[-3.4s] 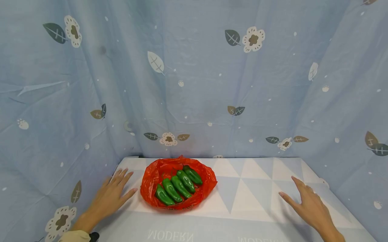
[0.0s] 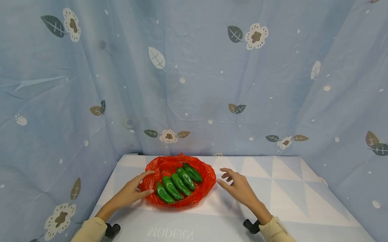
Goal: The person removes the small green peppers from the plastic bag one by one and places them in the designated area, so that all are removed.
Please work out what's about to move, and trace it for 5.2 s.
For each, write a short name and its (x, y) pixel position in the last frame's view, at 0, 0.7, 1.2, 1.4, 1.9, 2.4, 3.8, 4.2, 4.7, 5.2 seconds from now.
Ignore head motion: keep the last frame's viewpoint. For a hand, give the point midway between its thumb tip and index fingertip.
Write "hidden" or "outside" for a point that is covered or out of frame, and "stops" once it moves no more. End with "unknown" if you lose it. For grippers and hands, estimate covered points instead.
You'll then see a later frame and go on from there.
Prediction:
right hand: (216, 176) (200, 175) (189, 177) (186, 177) (179, 177) (173, 177) (172, 183) (172, 183) (173, 173) (177, 166)

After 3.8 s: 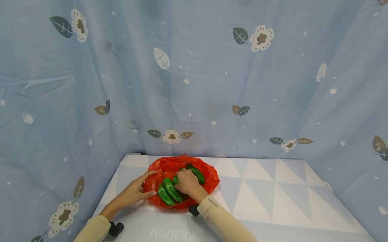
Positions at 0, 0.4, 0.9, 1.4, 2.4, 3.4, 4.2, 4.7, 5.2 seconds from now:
slender green pepper: (179, 185) (180, 186) (184, 182) (187, 179) (201, 174) (222, 174) (234, 178) (237, 181) (237, 181)
right hand: (175, 183) (175, 184) (176, 174) (179, 167) (195, 160) (218, 161) (232, 164) (235, 167) (235, 169)

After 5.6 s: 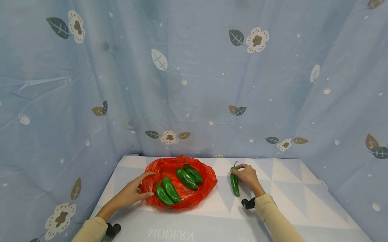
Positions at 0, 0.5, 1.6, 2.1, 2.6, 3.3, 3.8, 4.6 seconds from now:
right hand: (233, 170) (232, 171) (228, 164) (218, 163) (208, 162) (198, 165) (192, 167) (181, 171)

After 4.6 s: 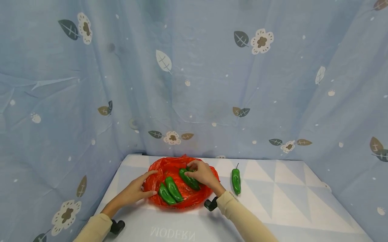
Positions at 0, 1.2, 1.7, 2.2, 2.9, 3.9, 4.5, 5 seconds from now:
plump green pepper: (189, 180) (187, 185) (185, 186) (186, 187) (186, 182) (192, 176) (198, 175) (208, 173)
right hand: (184, 171) (178, 176) (176, 180) (177, 180) (177, 171) (184, 164) (191, 162) (201, 160)

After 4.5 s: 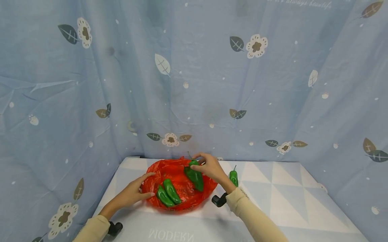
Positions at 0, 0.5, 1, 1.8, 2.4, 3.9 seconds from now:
plump green pepper: (196, 176) (206, 174) (215, 174) (230, 177) (236, 179) (248, 184)
right hand: (189, 163) (199, 161) (209, 161) (224, 163) (231, 164) (244, 171)

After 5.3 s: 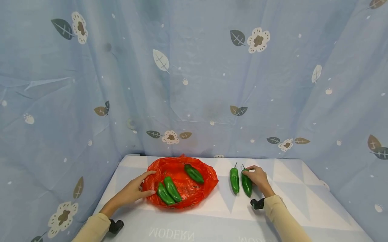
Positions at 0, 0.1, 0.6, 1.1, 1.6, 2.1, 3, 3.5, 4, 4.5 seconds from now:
right hand: (244, 172) (244, 172) (247, 167) (240, 162) (229, 161) (217, 162) (197, 166) (190, 167) (185, 168) (183, 168)

